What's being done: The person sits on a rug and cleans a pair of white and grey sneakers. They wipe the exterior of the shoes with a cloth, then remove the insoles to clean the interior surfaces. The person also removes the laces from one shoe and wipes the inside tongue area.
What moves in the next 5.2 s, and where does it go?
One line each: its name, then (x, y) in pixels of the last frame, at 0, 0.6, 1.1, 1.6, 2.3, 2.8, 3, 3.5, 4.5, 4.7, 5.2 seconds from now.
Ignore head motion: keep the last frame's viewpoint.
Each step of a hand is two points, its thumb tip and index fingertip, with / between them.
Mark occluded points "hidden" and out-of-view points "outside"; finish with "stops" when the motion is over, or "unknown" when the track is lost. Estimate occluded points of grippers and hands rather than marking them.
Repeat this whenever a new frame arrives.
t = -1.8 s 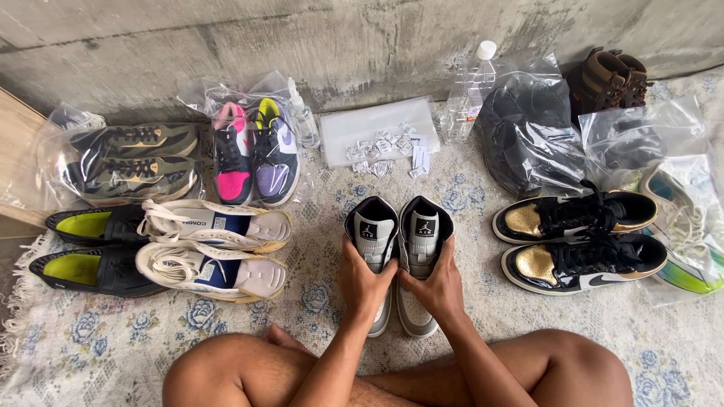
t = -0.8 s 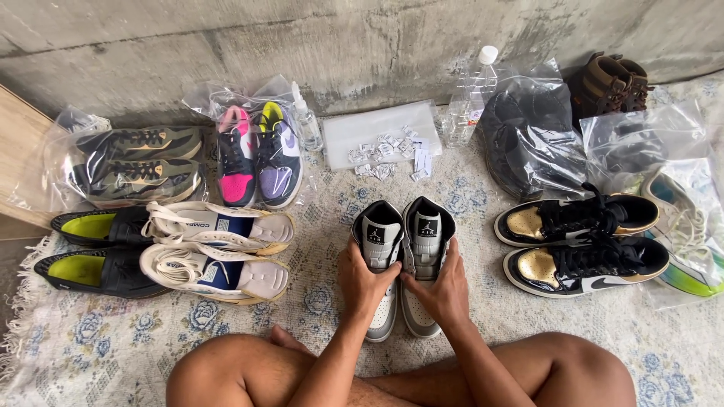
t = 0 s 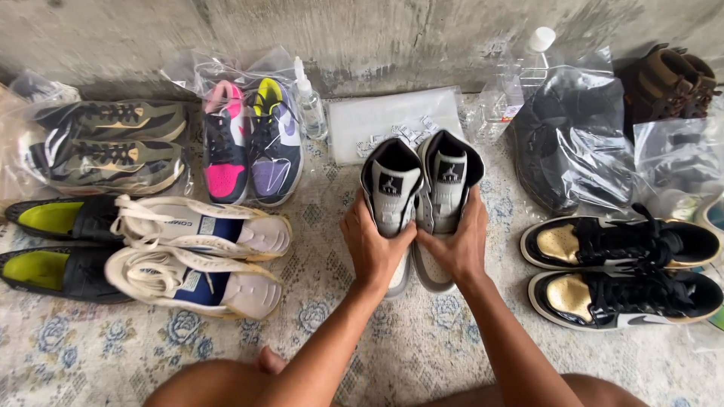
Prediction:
white and grey high-top sneaker: (391, 210) (387, 138) (364, 136) (350, 140) (348, 157) stops
white and grey high-top sneaker: (443, 203) (431, 139) (448, 164) (460, 197) (425, 270) (408, 342) (409, 332) (426, 289) (423, 304) (411, 296) (419, 296)
left hand: (413, 229)/(362, 188) (403, 157)/(361, 124) (384, 151)/(341, 121) (371, 150)/(327, 121) (448, 308)/(426, 249) (407, 357)/(421, 334) (387, 344)/(415, 312) (379, 328)/(362, 254) (373, 295)/(365, 292) (329, 269)/(318, 268) (346, 265)/(339, 264)
right hand: (415, 229)/(479, 177) (412, 163)/(458, 121) (429, 186)/(478, 141) (436, 216)/(490, 176) (397, 299)/(463, 254) (452, 331)/(451, 281) (456, 305)/(457, 279) (469, 317)/(500, 252) (460, 326)/(470, 280) (470, 316)/(476, 276) (472, 314)/(481, 273)

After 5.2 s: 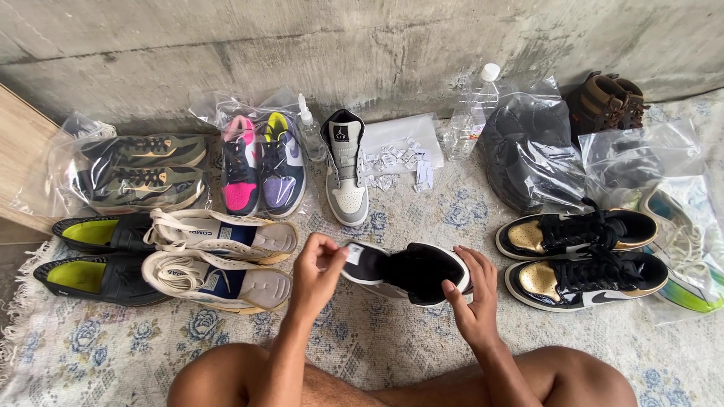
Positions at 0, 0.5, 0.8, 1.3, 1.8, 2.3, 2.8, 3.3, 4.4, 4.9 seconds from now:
white and grey high-top sneaker: (405, 274) (404, 271) (407, 274) (408, 275) (418, 264) (416, 256) (404, 262) (407, 256) stops
left hand: (344, 253)/(339, 253) (432, 302)/(436, 279) (406, 295)/(408, 263) (408, 273)/(406, 274) (398, 293)/(387, 246) (389, 283)/(371, 241) (382, 280)/(349, 247) (383, 280)/(368, 245) (382, 284)/(368, 233) (365, 273)/(349, 248)
right hand: (447, 282)/(455, 252) (445, 283)/(454, 251) (449, 281)/(455, 250) (421, 308)/(452, 249) (427, 270)/(470, 246) (464, 252)/(484, 230) (444, 258)/(462, 232) (430, 282)/(443, 241) (437, 275)/(463, 247) (434, 296)/(452, 270)

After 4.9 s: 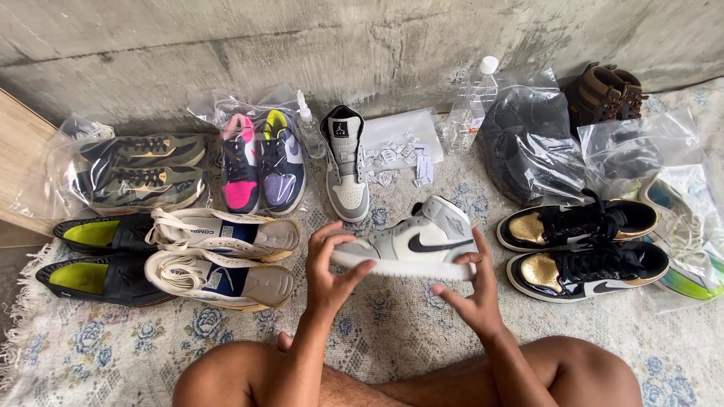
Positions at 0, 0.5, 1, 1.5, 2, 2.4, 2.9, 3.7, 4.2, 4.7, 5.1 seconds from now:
white and grey high-top sneaker: (409, 245) (419, 266) (407, 276) (402, 271) (408, 278) (404, 283) (404, 265) (427, 263) (430, 260) (434, 269) (425, 254)
left hand: (368, 266)/(352, 242) (389, 296)/(368, 243) (375, 292)/(356, 246) (373, 256)/(359, 238) (407, 270)/(395, 248) (365, 248)/(360, 258) (333, 244)/(339, 269) (377, 254)/(382, 259) (416, 314)/(383, 250) (429, 327)/(409, 269) (384, 292)/(364, 227)
right hand: (437, 288)/(454, 262) (441, 298)/(507, 224) (441, 310)/(453, 257) (427, 282)/(430, 263) (407, 292)/(417, 251) (436, 265)/(443, 240) (461, 281)/(455, 235) (464, 270)/(499, 223) (482, 251)/(447, 238) (466, 256)/(462, 230) (440, 279)/(492, 242)

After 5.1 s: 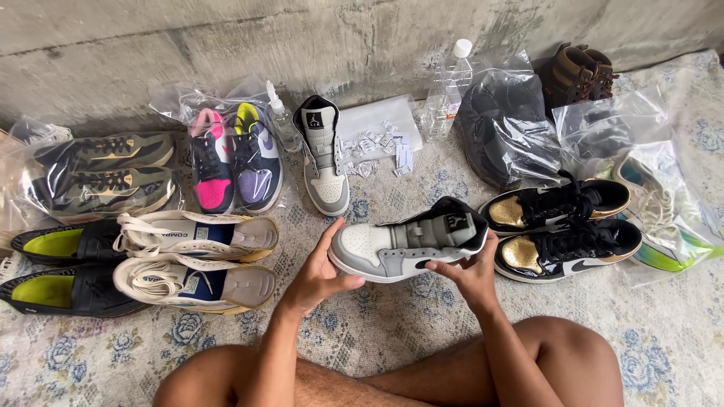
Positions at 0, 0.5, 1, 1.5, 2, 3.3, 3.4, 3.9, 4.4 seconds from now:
white and grey high-top sneaker: (407, 244) (413, 288) (413, 256) (401, 267) (398, 272) stops
left hand: (367, 287)/(344, 220) (377, 330)/(393, 274) (420, 319)/(389, 246) (407, 312)/(381, 270) (385, 285)/(363, 232) (388, 317)/(395, 307) (387, 318)/(395, 308) (389, 317)/(396, 305) (393, 320)/(397, 297)
right hand: (423, 268)/(473, 228) (443, 278)/(462, 217) (414, 262)/(424, 220) (421, 239)/(422, 217) (396, 276)/(405, 272) (404, 258)/(404, 261) (400, 256)/(400, 263) (399, 258)/(398, 259) (472, 198)/(475, 182)

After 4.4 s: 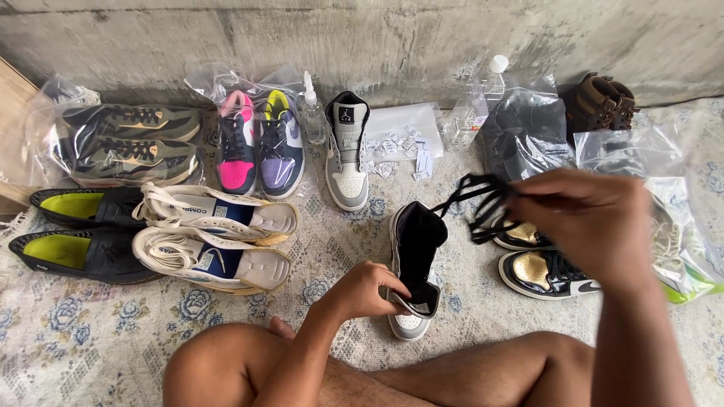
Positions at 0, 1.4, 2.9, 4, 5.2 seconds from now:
black shoelace: (481, 206) (459, 248) stops
left hand: (407, 317)/(411, 295) (426, 277)/(414, 239) (414, 255)/(419, 232) (410, 235)/(415, 233) (406, 230)/(414, 211)
right hand: (510, 203)/(515, 188) (419, 280)/(425, 253) (414, 287)/(437, 242) (427, 245)/(422, 218) (432, 238)/(435, 226)

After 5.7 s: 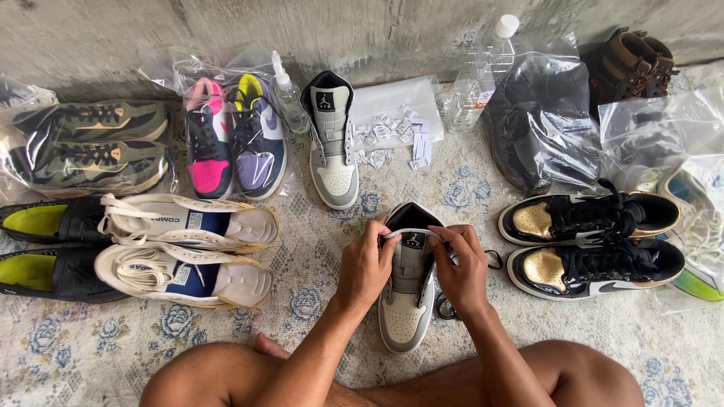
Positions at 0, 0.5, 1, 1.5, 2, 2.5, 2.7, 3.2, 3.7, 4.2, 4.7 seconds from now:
white and grey high-top sneaker: (407, 278) (407, 275) (408, 277) (408, 279) (408, 277) (406, 277) (407, 277) (408, 276) (406, 277) (407, 279) (438, 306)
left hand: (400, 237)/(387, 237) (404, 229)/(394, 228) (409, 235)/(399, 232) (404, 235)/(395, 232) (402, 240)/(394, 241) (415, 264)/(395, 246) (406, 245)/(393, 246) (406, 236)/(409, 237) (400, 236)/(398, 212) (380, 240)/(395, 229) (454, 375)/(451, 301)
right hand: (432, 235)/(431, 227) (424, 242)/(437, 236) (428, 235)/(438, 237) (419, 245)/(435, 235) (433, 240)/(433, 232) (435, 239)/(435, 233) (436, 238)/(435, 233) (440, 235)/(436, 229) (443, 248)/(442, 229) (387, 295)/(427, 248) (465, 264)/(440, 256)

